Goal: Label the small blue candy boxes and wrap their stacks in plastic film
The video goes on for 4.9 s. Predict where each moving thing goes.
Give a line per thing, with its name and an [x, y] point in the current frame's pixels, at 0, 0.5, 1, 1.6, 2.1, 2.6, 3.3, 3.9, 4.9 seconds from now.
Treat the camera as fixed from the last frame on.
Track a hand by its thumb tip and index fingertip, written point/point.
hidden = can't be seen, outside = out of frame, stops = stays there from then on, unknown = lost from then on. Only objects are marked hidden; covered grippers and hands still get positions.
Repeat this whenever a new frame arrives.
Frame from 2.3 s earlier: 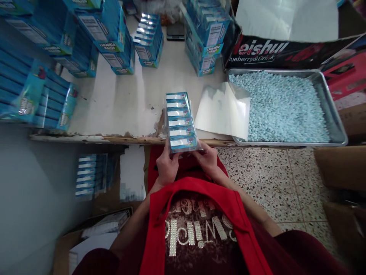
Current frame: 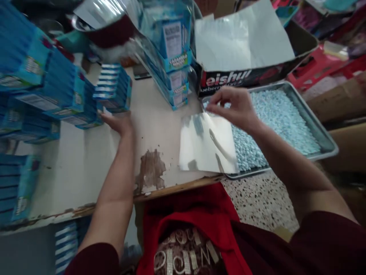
stack of blue candy boxes: [113, 88] [126, 133] [145, 196] [156, 206] [161, 202] [161, 202] [161, 202] [157, 206] [160, 199]
clear plastic film sleeve: hidden [206, 143] [203, 145] [169, 111] [136, 162] [152, 160] [143, 155] [132, 145] [128, 153]
right hand: [210, 109]/[206, 99] [212, 171]/[207, 166] [208, 171]/[208, 170] [172, 134]/[177, 133] [147, 153]/[149, 156] [161, 159]/[163, 162] [164, 173]/[166, 175] [161, 185]/[159, 183] [166, 192]/[160, 193]

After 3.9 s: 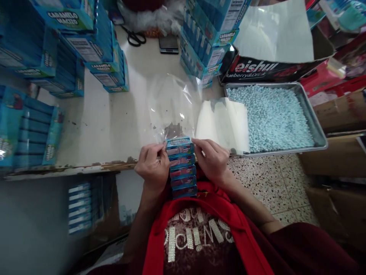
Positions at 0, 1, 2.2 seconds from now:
stack of blue candy boxes: [182, 167] [178, 166] [180, 147]
clear plastic film sleeve: [173, 108] [161, 118] [183, 146]
left hand: [162, 146]/[163, 149] [165, 162]/[164, 164] [187, 181]/[173, 166]
right hand: [195, 146]/[189, 147] [195, 155]/[189, 155] [198, 181]/[201, 160]

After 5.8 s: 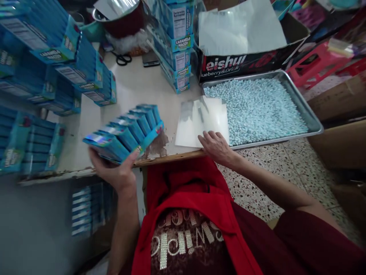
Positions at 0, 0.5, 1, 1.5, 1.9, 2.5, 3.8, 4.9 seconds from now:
stack of blue candy boxes: [125, 134] [151, 157] [159, 171] [156, 164] [156, 164] [156, 164] [152, 166] [159, 154]
clear plastic film sleeve: [202, 122] [200, 123] [149, 109] [145, 137] [150, 136] [155, 135] [136, 120] [144, 103]
left hand: [140, 151]/[90, 140] [147, 183]/[167, 171] [158, 205]/[164, 176] [140, 142]/[139, 139] [144, 136]/[147, 137] [151, 133]/[151, 136] [131, 150]/[135, 151] [138, 134]/[141, 133]
right hand: [204, 144]/[200, 140] [203, 143]/[204, 143] [165, 120]/[169, 125] [157, 134]/[158, 136] [155, 134]/[157, 135] [158, 133]/[159, 132] [165, 145]/[160, 145] [170, 142]/[164, 141]

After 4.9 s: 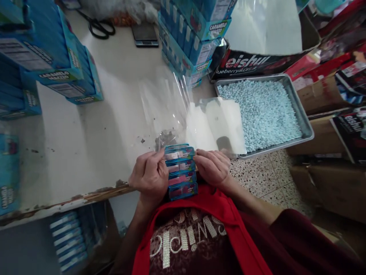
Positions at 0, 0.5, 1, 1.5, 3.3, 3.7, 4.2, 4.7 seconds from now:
stack of blue candy boxes: [181, 172] [179, 168] [180, 179] [185, 185] [174, 158] [169, 153] [168, 151] [176, 163]
clear plastic film sleeve: [168, 113] [169, 116] [164, 120] [178, 142] [172, 154] [169, 150] [168, 149] [177, 164]
left hand: [160, 154]/[165, 154] [160, 151]/[157, 153] [164, 171]/[166, 173] [170, 184]/[170, 188] [189, 196]/[163, 183] [179, 187]/[172, 181] [177, 187]/[173, 180] [144, 211]/[133, 185]
right hand: [197, 160]/[191, 160] [195, 147]/[192, 146] [196, 164]/[191, 164] [205, 185]/[201, 185] [195, 189]/[195, 163] [188, 184]/[188, 164] [189, 182]/[188, 168] [196, 191]/[204, 179]

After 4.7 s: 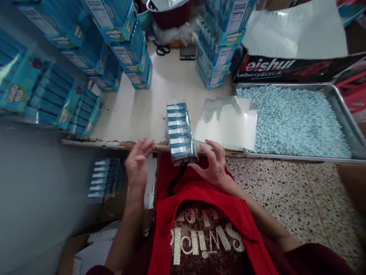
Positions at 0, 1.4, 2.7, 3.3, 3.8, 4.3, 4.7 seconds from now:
stack of blue candy boxes: [181, 134] [188, 81] [194, 68] stops
stack of blue candy boxes: [114, 13] [114, 13] [160, 101] [166, 140] [173, 147] [178, 153] [178, 153]
clear plastic film sleeve: [182, 135] [188, 81] [194, 68] stops
clear plastic film sleeve: hidden hidden [226, 122] [217, 115] [171, 115] [172, 125] [179, 124]
left hand: [147, 147]/[147, 135] [191, 73]/[185, 73] [166, 123]/[117, 90] [162, 157]/[159, 150] unknown
right hand: [190, 161]/[198, 145] [196, 83]/[196, 75] [217, 144]/[215, 144] [223, 114]/[225, 116] [177, 118]/[176, 122] [174, 123]/[178, 125] [191, 130]/[191, 134]

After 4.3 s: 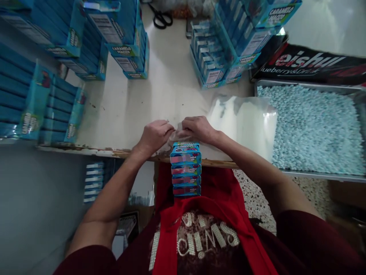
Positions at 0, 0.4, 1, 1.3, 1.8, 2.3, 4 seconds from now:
stack of blue candy boxes: [186, 169] [186, 169] [184, 173] [187, 171] [186, 171] [185, 171] [190, 156]
clear plastic film sleeve: [177, 131] [185, 131] [184, 135] [187, 130] [182, 134] [184, 133] [193, 155]
left hand: [176, 129]/[174, 133] [178, 138]/[178, 141] [162, 158]/[166, 156] [169, 161]/[170, 159] [168, 162]/[164, 160] [169, 163]/[170, 161] [190, 192]/[184, 178]
right hand: [180, 130]/[185, 132] [200, 139]/[199, 142] [203, 154]/[200, 160] [206, 164]/[203, 167] [205, 158]/[203, 160] [205, 159]/[204, 163] [207, 194]/[208, 177]

